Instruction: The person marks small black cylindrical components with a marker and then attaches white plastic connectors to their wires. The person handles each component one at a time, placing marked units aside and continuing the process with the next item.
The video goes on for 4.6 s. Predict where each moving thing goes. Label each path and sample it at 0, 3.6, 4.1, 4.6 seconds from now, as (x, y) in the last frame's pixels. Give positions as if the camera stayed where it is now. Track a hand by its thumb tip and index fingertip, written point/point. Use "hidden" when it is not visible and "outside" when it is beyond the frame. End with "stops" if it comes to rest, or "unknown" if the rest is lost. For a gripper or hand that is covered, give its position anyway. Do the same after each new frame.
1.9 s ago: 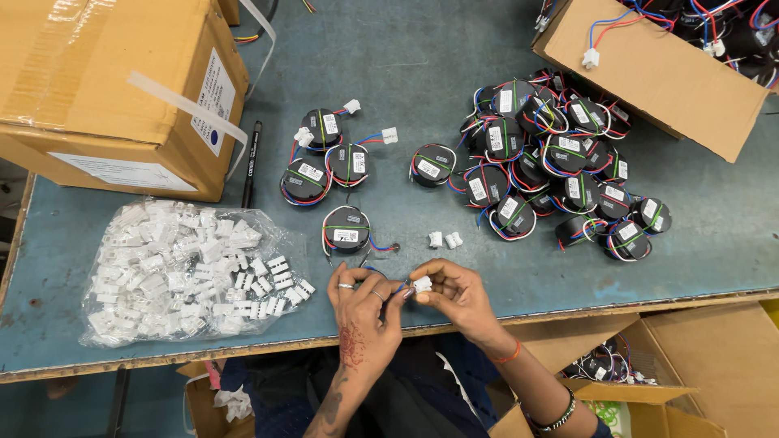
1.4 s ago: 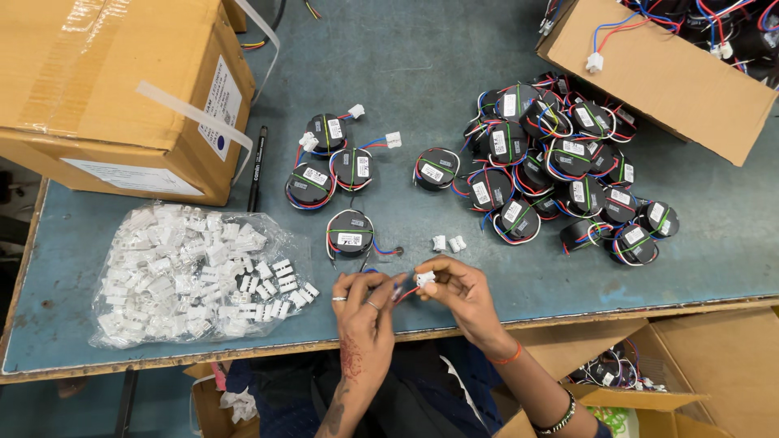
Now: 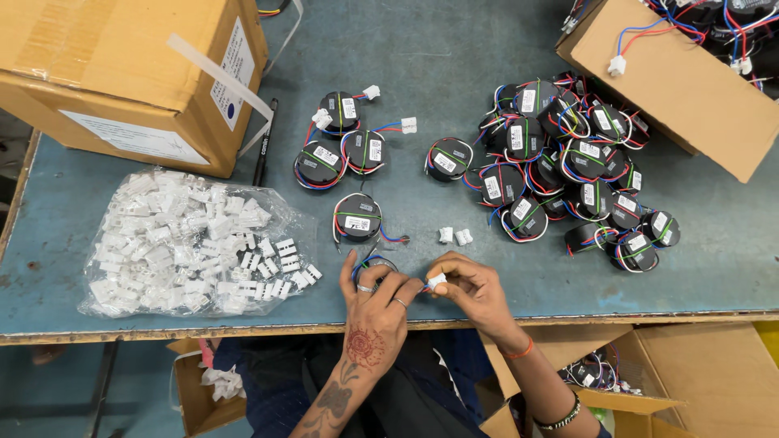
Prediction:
black round component with wires: (376, 275) (385, 230) (389, 209) (385, 203)
white plastic connector: (437, 282) (421, 197) stops
left hand: (405, 300)/(418, 282) (405, 246)/(394, 198) (405, 223)/(393, 177) (399, 221)/(380, 173)

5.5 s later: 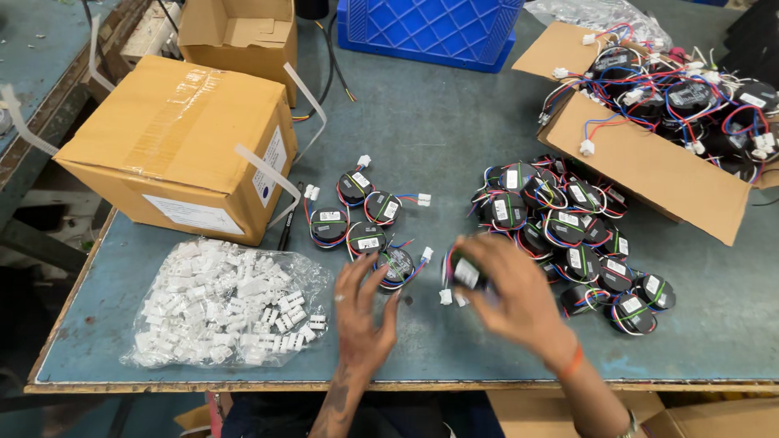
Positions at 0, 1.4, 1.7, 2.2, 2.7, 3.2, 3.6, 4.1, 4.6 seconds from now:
black round component with wires: (366, 240) (355, 244) (329, 237) (353, 299) (354, 306) hidden hidden hidden hidden
black round component with wires: (470, 270) (394, 343) stops
white plastic connector: (446, 296) (432, 223) (426, 227) (405, 250) (408, 250) (398, 276) (403, 274) stops
left hand: (394, 294)/(384, 268) (352, 210)/(354, 207) (321, 204)/(331, 212) (372, 280)/(371, 275) (378, 290)/(377, 283) (380, 297)/(381, 286) stops
right hand: (456, 298)/(457, 249) (427, 228)/(421, 217) (428, 226)/(416, 219) (404, 254)/(396, 250) (414, 258)/(403, 249) (404, 273)/(392, 268) (406, 279)/(396, 270) (405, 290)/(397, 276) (406, 287)/(399, 274)

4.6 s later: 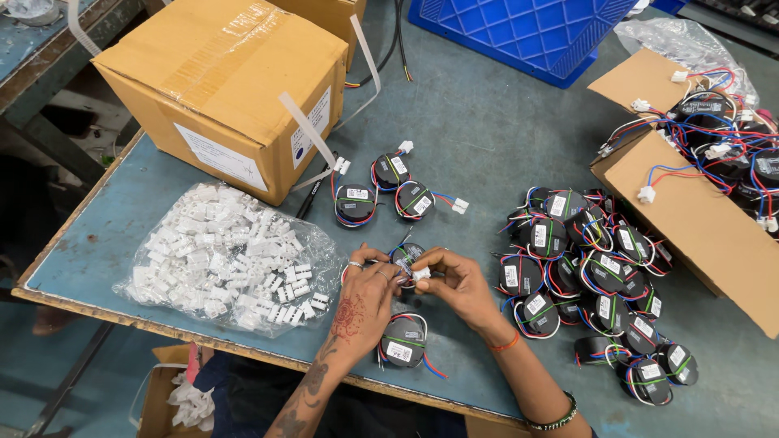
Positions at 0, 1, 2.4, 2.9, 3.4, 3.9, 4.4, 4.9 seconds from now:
black round component with wires: (409, 258) (409, 258) (409, 258) (409, 258) (409, 258) (418, 205) stops
black round component with wires: hidden hidden (369, 279) (372, 192) (388, 189) stops
black round component with wires: (403, 341) (403, 341) (403, 341) (403, 341) (397, 317) (405, 240) (409, 240) (397, 255)
white plastic connector: (421, 275) (421, 262) (412, 262) (423, 172) stops
white plastic connector: (470, 315) (470, 315) (470, 315) (468, 307) (466, 263) (482, 236) (474, 240) (445, 254)
left hand: (391, 282)/(399, 273) (384, 272)/(385, 264) (379, 300)/(374, 250) (395, 227)/(379, 176) (387, 346)/(402, 296) (406, 268)/(410, 220) (428, 257)/(433, 248) (427, 259)/(428, 248)
right hand: (419, 284)/(414, 269) (423, 265)/(414, 253) (457, 244)/(452, 243) (452, 325)/(453, 296) (450, 274)/(450, 267) (464, 240)/(468, 233) (457, 243)/(452, 235) (448, 249)/(437, 248)

